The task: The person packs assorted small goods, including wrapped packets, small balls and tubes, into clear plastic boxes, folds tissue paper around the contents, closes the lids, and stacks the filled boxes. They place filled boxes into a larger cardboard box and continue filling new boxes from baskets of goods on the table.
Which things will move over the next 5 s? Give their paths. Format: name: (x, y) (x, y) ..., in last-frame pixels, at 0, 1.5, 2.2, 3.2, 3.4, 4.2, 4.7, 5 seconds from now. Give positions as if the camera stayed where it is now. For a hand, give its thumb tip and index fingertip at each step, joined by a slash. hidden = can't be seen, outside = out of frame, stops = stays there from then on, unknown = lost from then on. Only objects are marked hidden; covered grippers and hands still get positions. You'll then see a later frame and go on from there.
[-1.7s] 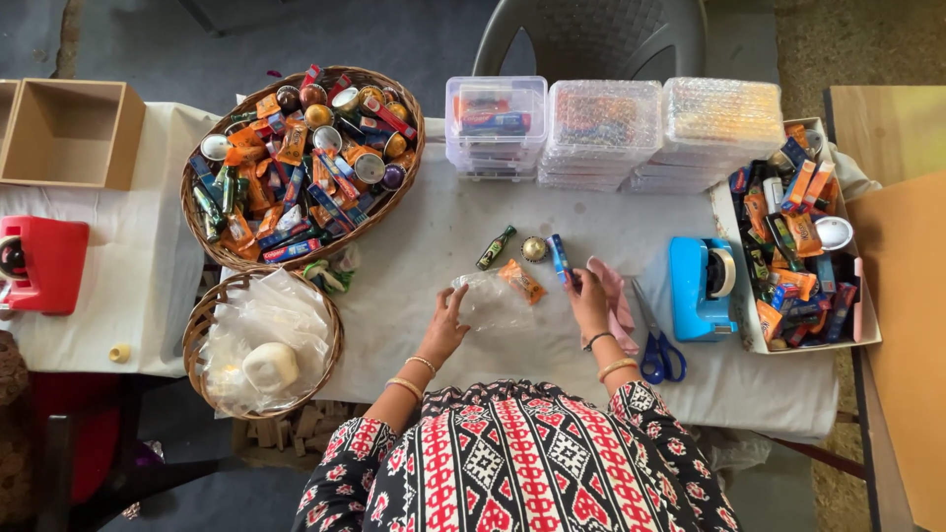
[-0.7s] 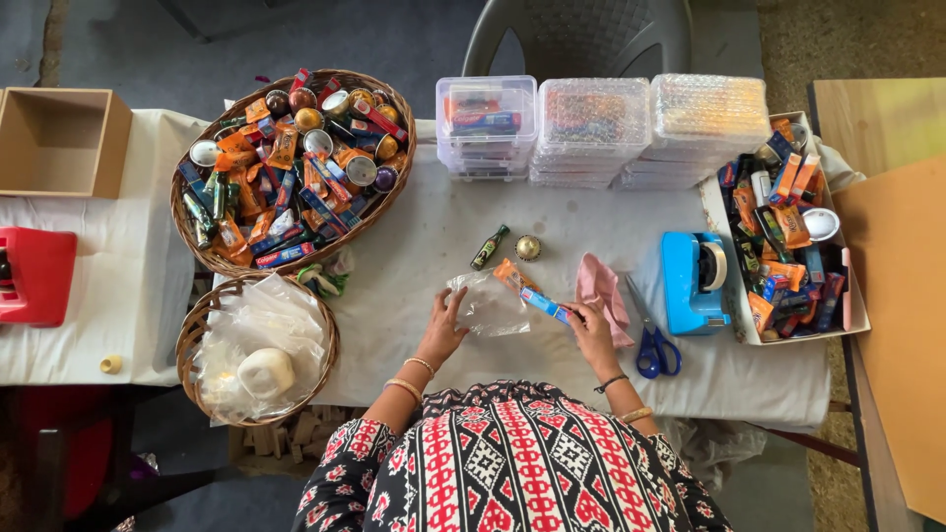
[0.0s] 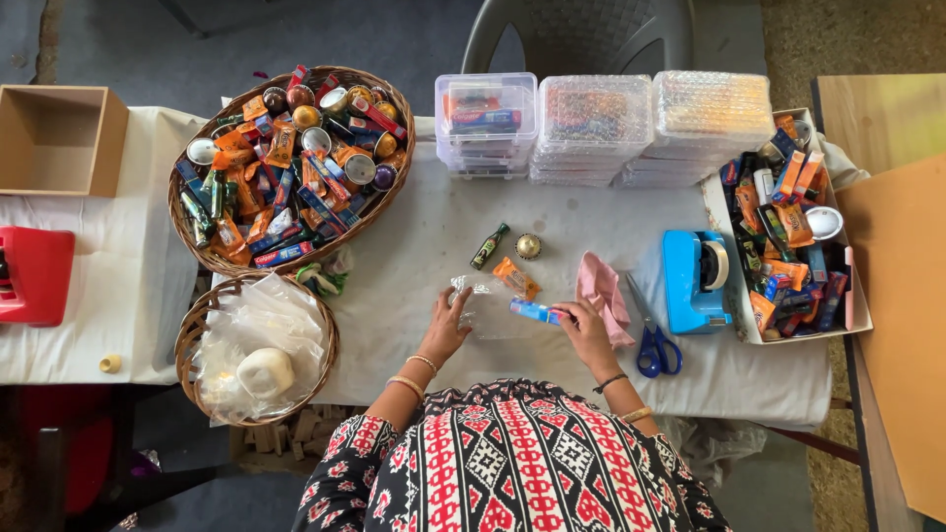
small blue toothpaste carton: (535, 312) (491, 318) (484, 304) (478, 308) stops
miniature green bottle: (489, 245) (489, 245) (489, 245) (489, 245) (489, 245) (511, 233) (543, 290) (500, 290)
small clear plastic bag: (491, 306) (488, 302) (483, 288) (478, 288) stops
left hand: (470, 331)/(470, 288) (464, 311)/(460, 289) (454, 289)/(457, 274) (449, 292)/(443, 274) (446, 322)/(432, 289) (439, 338)/(441, 288) stops
right hand: (561, 317)/(556, 307) (518, 324)/(510, 317) (506, 309)/(502, 294) (507, 302)/(507, 295) (543, 263)/(541, 261) (530, 244)/(528, 230) (554, 303)/(558, 289) (514, 298)/(514, 282)

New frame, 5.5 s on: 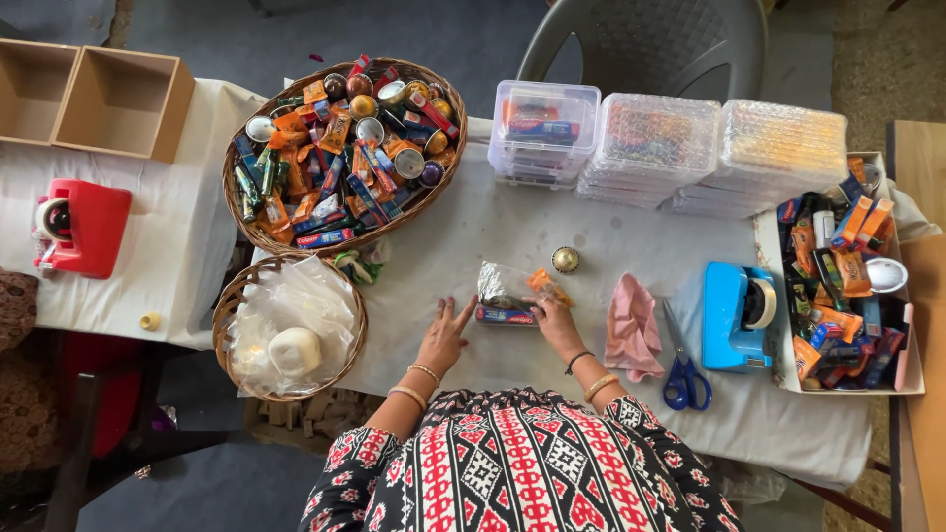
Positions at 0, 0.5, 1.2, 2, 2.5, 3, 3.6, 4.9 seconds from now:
small orange packet: (548, 287) (547, 289) (582, 306) (513, 285) (501, 281) (494, 279) stops
small gold ball: (565, 259) (565, 259) (565, 259) (565, 259) (565, 259) (564, 262) (552, 299) (524, 284)
right hand: (531, 308)/(524, 297) (553, 309)/(563, 290) (598, 313)/(597, 305) (548, 285)/(552, 275) (543, 276)/(550, 262) (565, 269)/(577, 246) (544, 308)/(557, 285) (530, 292)/(543, 281)

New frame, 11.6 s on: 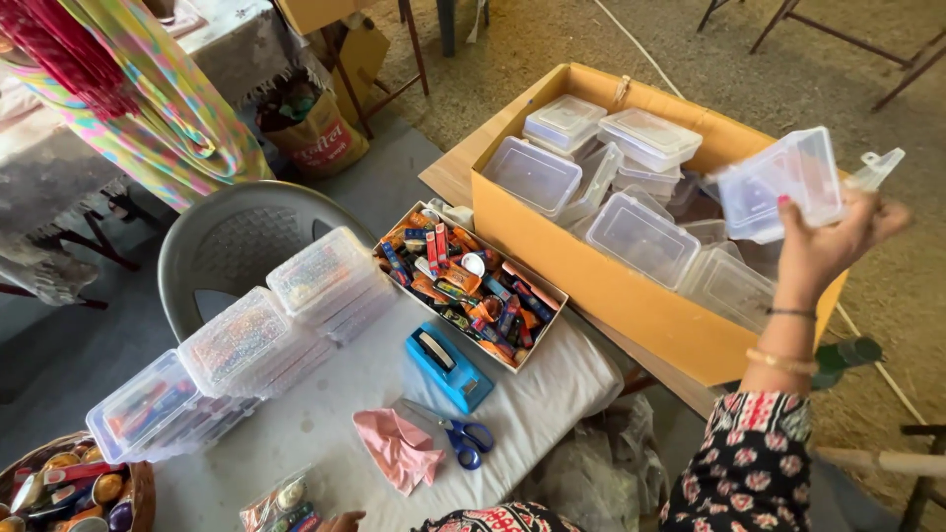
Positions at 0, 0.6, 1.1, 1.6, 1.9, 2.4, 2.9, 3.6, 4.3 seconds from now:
clear plastic box with hinged lid: (786, 185) (772, 282) (436, 431) outside outside outside outside outside outside
pink cloth: (398, 448) (398, 448) (398, 448) (398, 448) (389, 443) (390, 457) outside (313, 506) (331, 509)
right hand: (778, 208)/(832, 205) (794, 322)/(820, 322) (485, 458)/(498, 415) outside/(388, 527) (405, 479)/(395, 451) (393, 458)/(398, 453) outside outside/(309, 518) outside/(326, 522)

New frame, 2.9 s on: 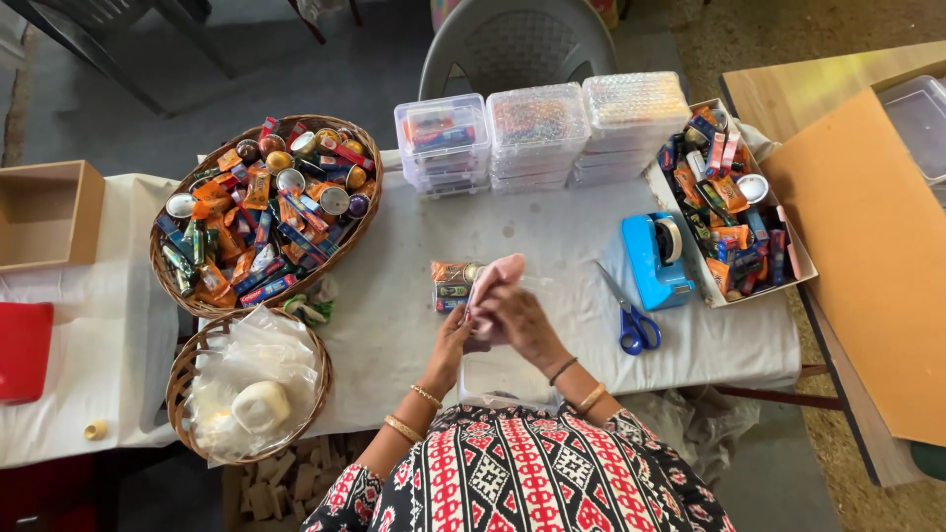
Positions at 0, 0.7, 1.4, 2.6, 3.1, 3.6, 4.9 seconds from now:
clear plastic box with hinged lid: (506, 355) (502, 342) (495, 329) (488, 301) (483, 302) (502, 323) (502, 316)
pink cloth: (495, 288) (518, 292) (529, 303) (478, 341) (500, 330) (492, 346) (539, 302)
left hand: (470, 319)/(478, 304) (463, 323)/(473, 314) (453, 311)/(461, 302) (446, 300)/(453, 294) (444, 301)/(450, 293) (452, 307)/(440, 288) (449, 311)/(466, 316)
right hand: (488, 324)/(485, 311) (519, 313)/(520, 297) (530, 321)/(527, 309) (493, 364)/(483, 351) (506, 348)/(504, 340) (488, 371)/(495, 355) (549, 286)/(542, 283)

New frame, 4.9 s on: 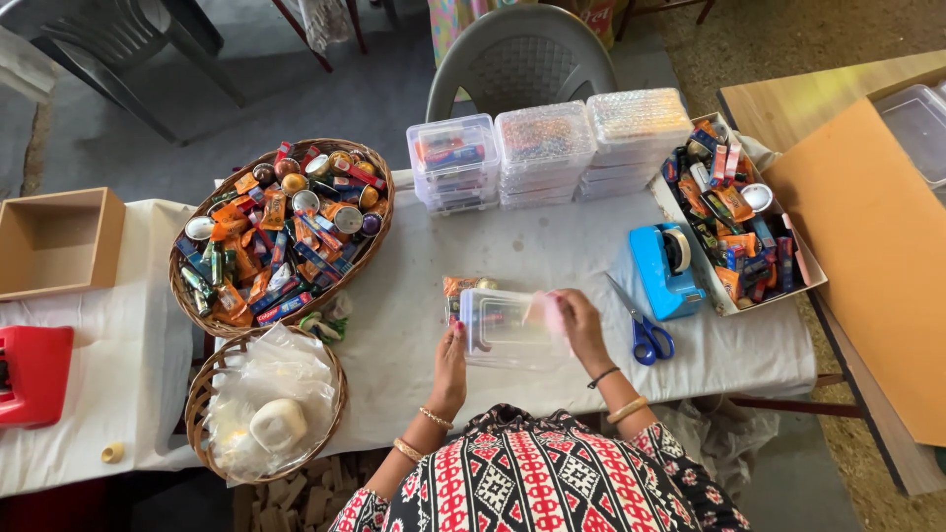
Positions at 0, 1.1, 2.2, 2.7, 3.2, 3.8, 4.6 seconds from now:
clear plastic box with hinged lid: (513, 328) (502, 294) (530, 332) (526, 305) (533, 300) (539, 303) (562, 306)
pink cloth: (548, 313) (514, 322) (563, 326) (573, 337) (573, 344) (618, 279) (618, 279)
left hand: (460, 325)/(477, 330) (450, 321)/(469, 310) (481, 329)/(498, 319) (499, 354)/(506, 354) (513, 354)/(517, 340) (514, 342)/(515, 327) (495, 281)/(490, 270)
right hand: (558, 297)/(551, 295) (506, 375)/(524, 328) (565, 289)/(542, 300) (574, 329)/(576, 315) (577, 324)/(584, 315) (567, 327)/(566, 298) (597, 337)/(596, 302)

